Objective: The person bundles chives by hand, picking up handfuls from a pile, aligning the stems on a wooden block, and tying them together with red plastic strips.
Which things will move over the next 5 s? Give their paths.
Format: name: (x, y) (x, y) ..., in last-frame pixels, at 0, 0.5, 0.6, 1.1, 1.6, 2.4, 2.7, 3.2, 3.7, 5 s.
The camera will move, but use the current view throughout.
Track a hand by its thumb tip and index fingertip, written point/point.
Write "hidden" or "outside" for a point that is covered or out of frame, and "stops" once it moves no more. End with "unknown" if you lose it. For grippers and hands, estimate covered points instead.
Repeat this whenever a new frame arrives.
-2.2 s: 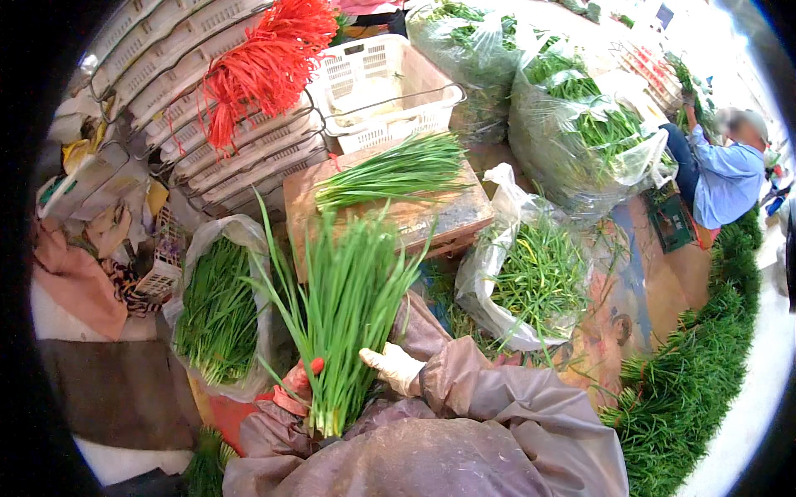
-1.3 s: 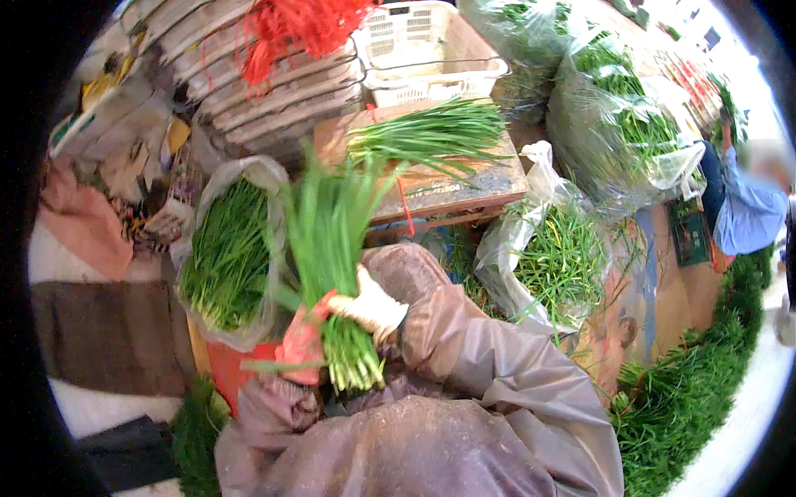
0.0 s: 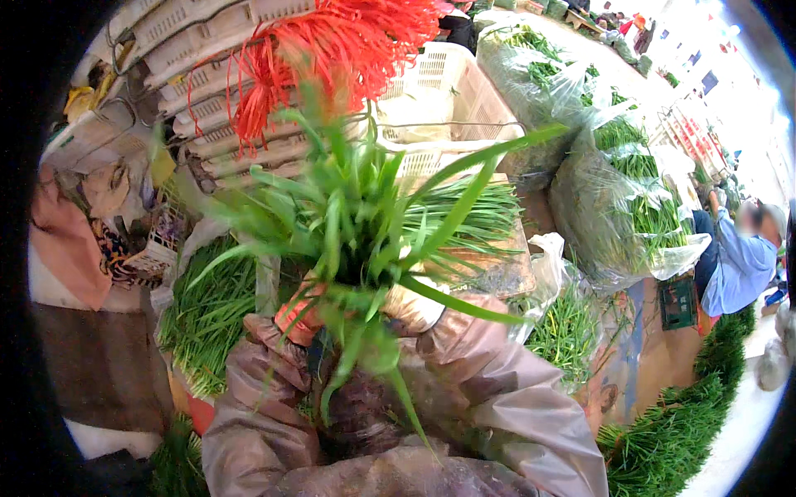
large bunch of green chives: (354, 248) (365, 230) (378, 212) (485, 344) (506, 415) (514, 454) (497, 492) (531, 492) (541, 395) (490, 348)
left hand: (335, 261)/(354, 238) (348, 244)/(364, 224) (369, 286)/(376, 245) (483, 406)/(519, 338) (499, 442)/(509, 349) (506, 481)/(517, 427) outside outside (521, 390)/(551, 295) (472, 333)/(476, 271)
right hand: (346, 293)/(349, 244) (348, 274)/(356, 253) (356, 298)/(370, 227) (477, 419)/(517, 296) (631, 396)/(649, 350) (525, 384)/(521, 379) (545, 383)/(552, 376) (564, 371)/(547, 369) (565, 377)/(510, 347) (539, 388)/(558, 345)

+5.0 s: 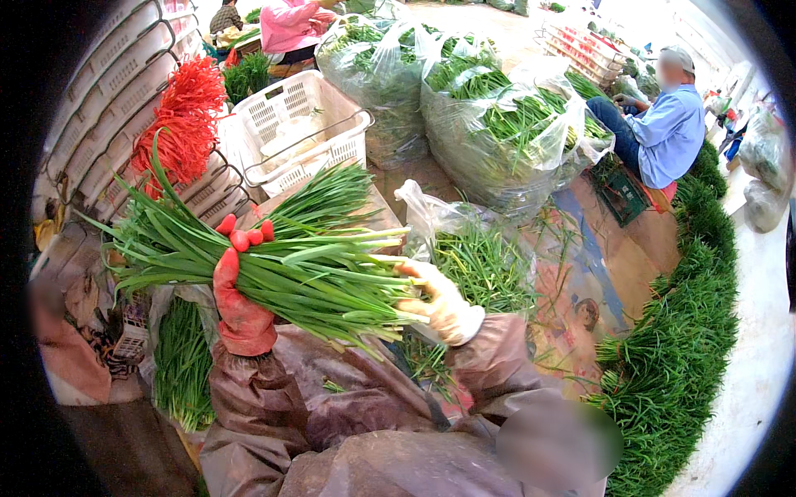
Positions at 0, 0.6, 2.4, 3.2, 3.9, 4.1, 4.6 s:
large bunch of green chives: (267, 267) (259, 272) (229, 293) (238, 306) (225, 311) stops
left hand: (228, 252)/(232, 219) (225, 249)/(229, 225) (184, 294)/(181, 249) (197, 307)/(192, 259) (191, 315)/(183, 266) (199, 315)/(192, 266) (202, 317)/(195, 266)
right hand: (395, 309)/(400, 263) (427, 295)/(422, 290) (451, 307)/(446, 286) (455, 273)/(454, 273) (462, 287)/(465, 279) (397, 318)/(397, 291) (382, 320)/(375, 297)

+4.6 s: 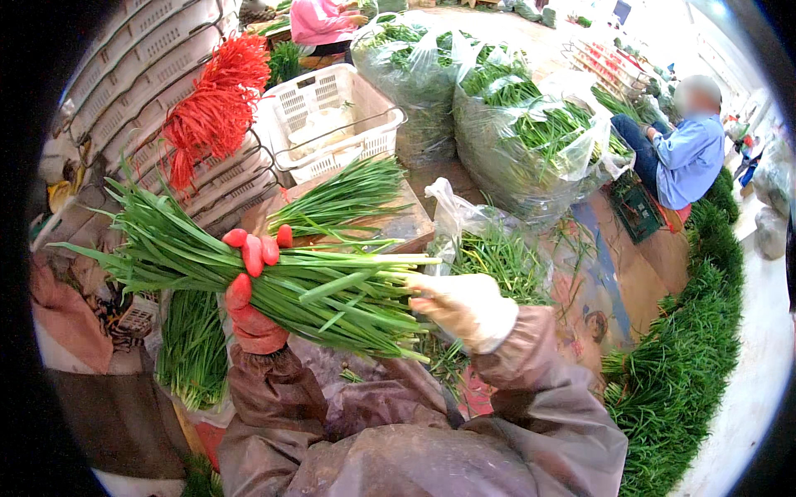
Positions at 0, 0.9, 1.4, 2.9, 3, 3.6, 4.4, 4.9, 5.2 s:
large bunch of green chives: (271, 283) (280, 281) (263, 282) (272, 293) (272, 292) (259, 295) (266, 288) (262, 292) (278, 285)
left hand: (242, 284)/(240, 231) (243, 278)/(244, 234) (217, 283)/(214, 242) (221, 300)/(212, 257) (220, 301)/(212, 257) (202, 305)/(192, 263) (217, 294)/(210, 251) (209, 295)/(206, 251) (240, 292)/(232, 245)
right hand: (416, 307)/(412, 283) (434, 302)/(432, 295) (488, 297)/(493, 281) (429, 325)/(420, 303) (410, 324)/(403, 305) (431, 319)/(425, 302) (381, 301)/(367, 295) (464, 300)/(463, 297) (400, 320)/(388, 300)

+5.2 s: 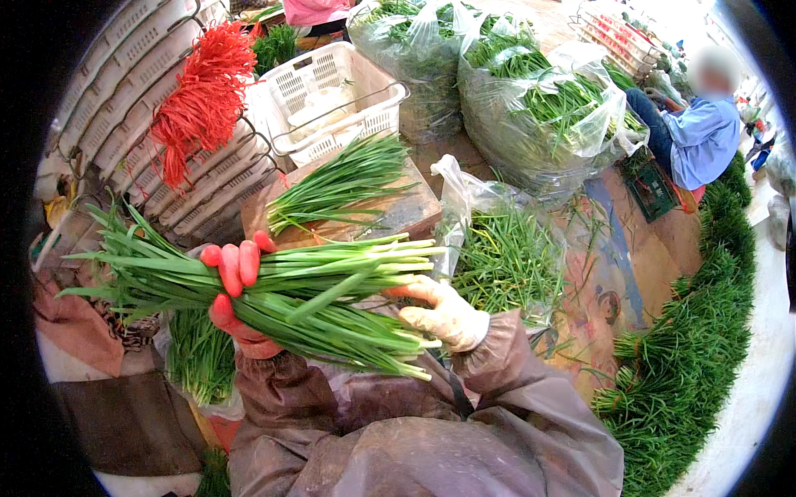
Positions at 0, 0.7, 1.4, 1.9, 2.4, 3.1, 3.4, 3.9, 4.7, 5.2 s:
large bunch of green chives: (264, 292) (257, 293) (260, 291) (298, 262) (257, 233) (260, 234) (258, 253) (228, 257) (435, 255) (486, 259)
left hand: (225, 304)/(212, 254) (216, 299)/(211, 252) (215, 295)/(214, 248) (220, 239)/(230, 203) (208, 201)/(213, 189) (248, 200)/(242, 193) (253, 225)/(250, 216) (209, 234)/(217, 215) (304, 232)/(332, 178) (348, 345)/(343, 328)
right hand: (402, 315)/(388, 293) (424, 322)/(418, 318) (468, 262)/(459, 254) (436, 282)/(425, 250) (453, 306)/(451, 282) (359, 301)/(359, 301) (372, 325)/(376, 318) (473, 311)/(468, 294) (466, 236)/(441, 185) (522, 249)/(500, 200)

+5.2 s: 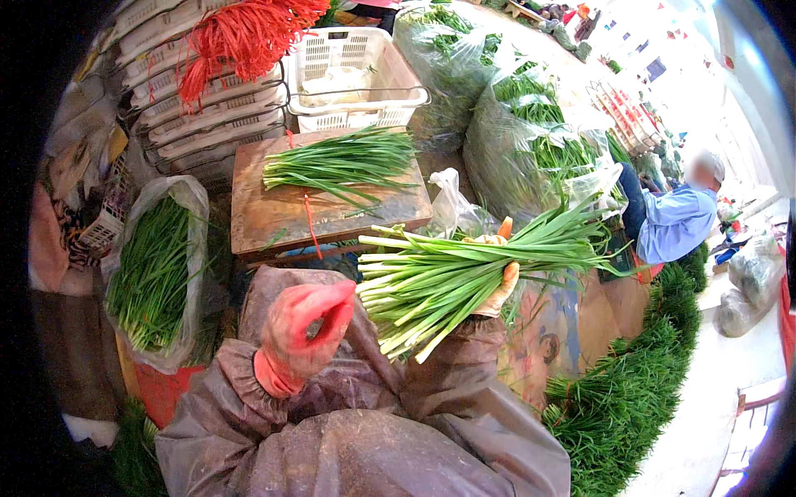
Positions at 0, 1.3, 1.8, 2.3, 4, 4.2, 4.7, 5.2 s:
large bunch of green chives: (483, 267) (455, 296) (440, 299) (477, 273) (339, 164) stops
left hand: (350, 314)/(355, 294) (381, 305)/(424, 262) (378, 302)/(397, 284) (398, 319)/(401, 304) (288, 171)/(293, 153) stops
right hand: (519, 265)/(506, 220) (486, 296)/(455, 257) (467, 283)/(443, 257) (519, 267)/(500, 245) (331, 188)/(335, 192) (321, 193)/(325, 179) (344, 160)/(352, 166) (505, 235)/(523, 227)

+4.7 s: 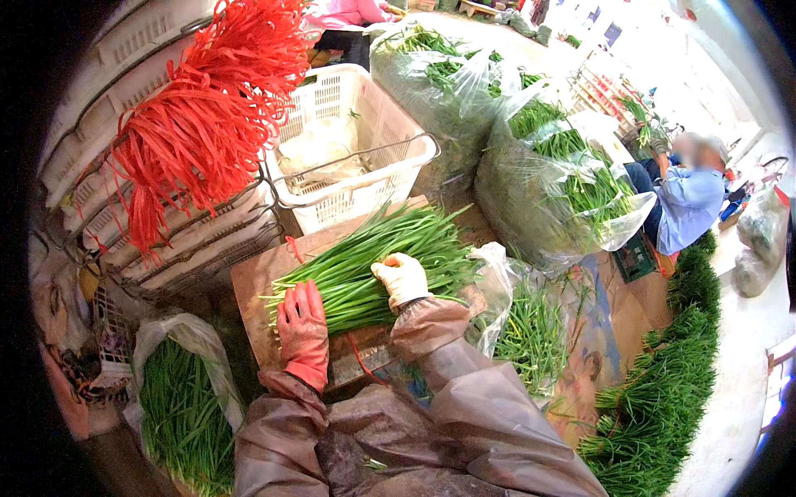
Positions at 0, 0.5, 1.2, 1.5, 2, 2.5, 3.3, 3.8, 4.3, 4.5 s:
large bunch of green chives: (367, 273) (371, 276) (347, 286) (342, 286) (361, 273) (354, 277) (354, 283) (354, 298) (369, 288) (364, 286)
red plastic strip: (354, 349) (354, 349) (354, 349) (354, 349) (354, 349) (354, 349) (354, 349) (354, 349) (389, 387) (353, 371)
left hand: (310, 302)/(307, 283) (308, 297)/(306, 276) (206, 299)/(218, 278) (257, 292)/(264, 272) (298, 317)/(293, 305) (293, 325)/(276, 303) (324, 306)/(315, 279) (319, 310)/(307, 285) (317, 303)/(307, 276) (310, 300)/(304, 274)
right hand: (370, 265)/(379, 268) (563, 309)/(577, 295) (341, 341)/(313, 280) (342, 341)/(309, 282) (334, 339)/(302, 281) (346, 332)/(312, 274) (308, 276)/(302, 276) (324, 277)/(319, 262) (365, 384)/(357, 377) (341, 370)/(335, 364)

